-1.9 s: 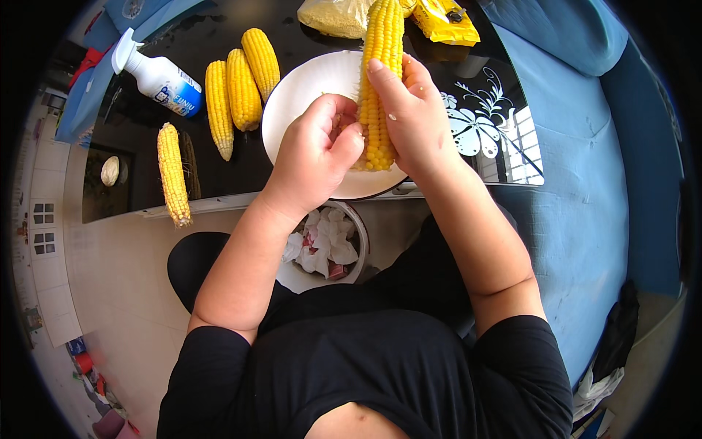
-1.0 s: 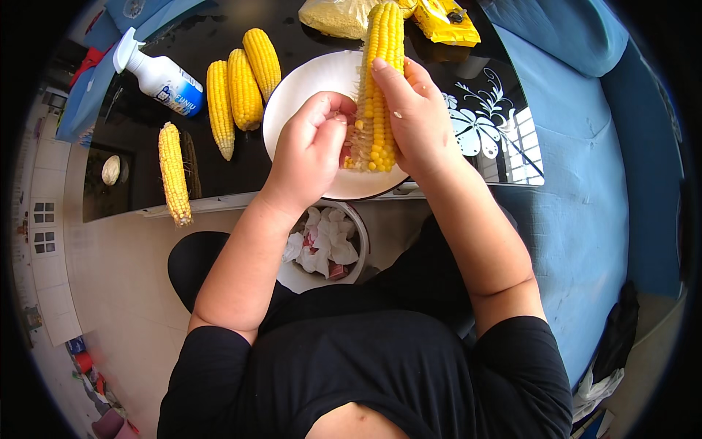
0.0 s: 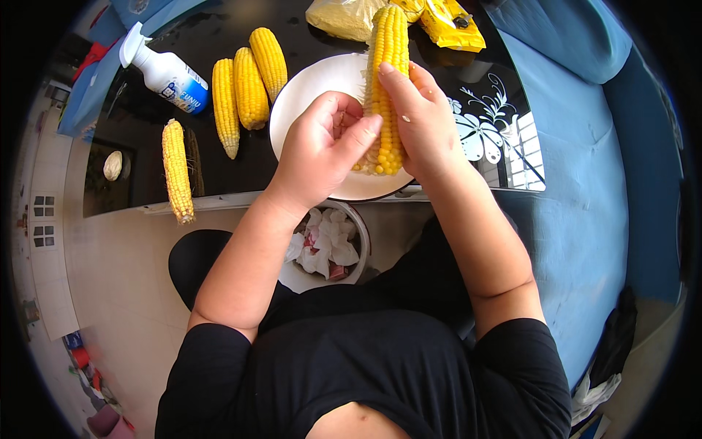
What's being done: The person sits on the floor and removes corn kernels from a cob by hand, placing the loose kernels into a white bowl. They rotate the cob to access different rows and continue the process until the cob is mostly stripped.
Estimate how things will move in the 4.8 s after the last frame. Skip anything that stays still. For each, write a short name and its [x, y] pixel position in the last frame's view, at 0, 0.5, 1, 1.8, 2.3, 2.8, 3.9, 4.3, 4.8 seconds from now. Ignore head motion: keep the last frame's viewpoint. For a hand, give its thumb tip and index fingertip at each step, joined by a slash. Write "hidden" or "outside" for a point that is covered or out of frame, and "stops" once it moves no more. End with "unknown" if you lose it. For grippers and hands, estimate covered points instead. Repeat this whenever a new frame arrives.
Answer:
partly shelled corn cob: [386, 91] [384, 90] [382, 92] [381, 94] [374, 95] stops
left hand: [361, 118]/[367, 117] [366, 123]/[365, 122] [361, 113]/[360, 123] [351, 116]/[360, 121] [361, 109]/[357, 116] [347, 112]/[353, 117] [347, 111]/[355, 119] [361, 110]/[357, 121] [346, 109]/[348, 116]
right hand: [385, 65]/[378, 64] [379, 70]/[376, 65] [380, 69]/[374, 65] [380, 69]/[369, 72] [374, 73]/[363, 70] [369, 75]/[364, 66] [372, 73]/[360, 68] [385, 69]/[360, 69] [388, 68]/[361, 66]

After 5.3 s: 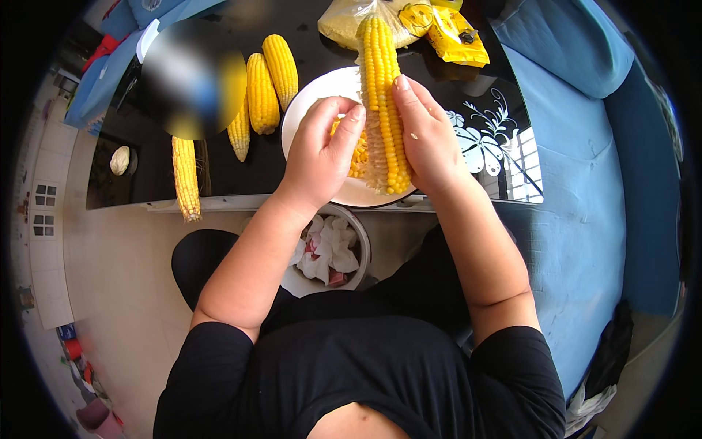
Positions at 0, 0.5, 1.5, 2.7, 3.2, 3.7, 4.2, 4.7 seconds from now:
partly shelled corn cob: [382, 105] [376, 109] [374, 109] [373, 112] [371, 113] stops
left hand: [361, 114]/[359, 115] [357, 120]/[357, 121] [351, 121]/[361, 121] [353, 112]/[360, 120] [350, 117]/[356, 121] [353, 110]/[356, 118] [349, 111]/[355, 117] [344, 112]/[353, 116]
right hand: [401, 80]/[374, 77] [393, 85]/[370, 81] [388, 85]/[366, 81] [385, 88]/[366, 85] [381, 90]/[364, 85] [383, 91]/[362, 89] stops

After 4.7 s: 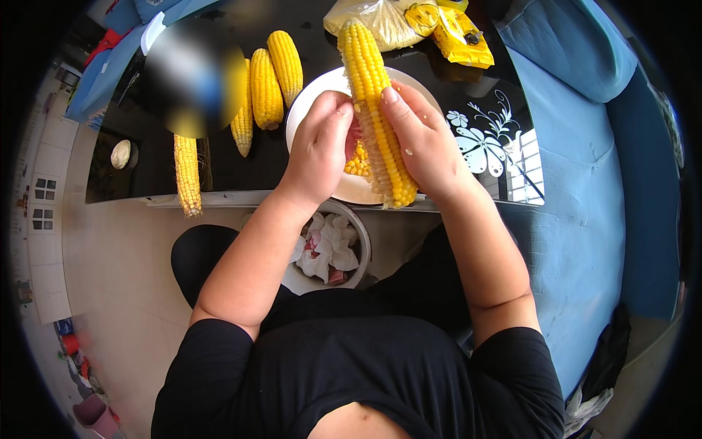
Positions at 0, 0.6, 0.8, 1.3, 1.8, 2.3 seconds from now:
left hand: [349, 109]/[358, 113] [350, 107]/[357, 111] [345, 102]/[355, 105] [351, 106]/[358, 110] [339, 104]/[356, 106] [357, 90]/[360, 93]

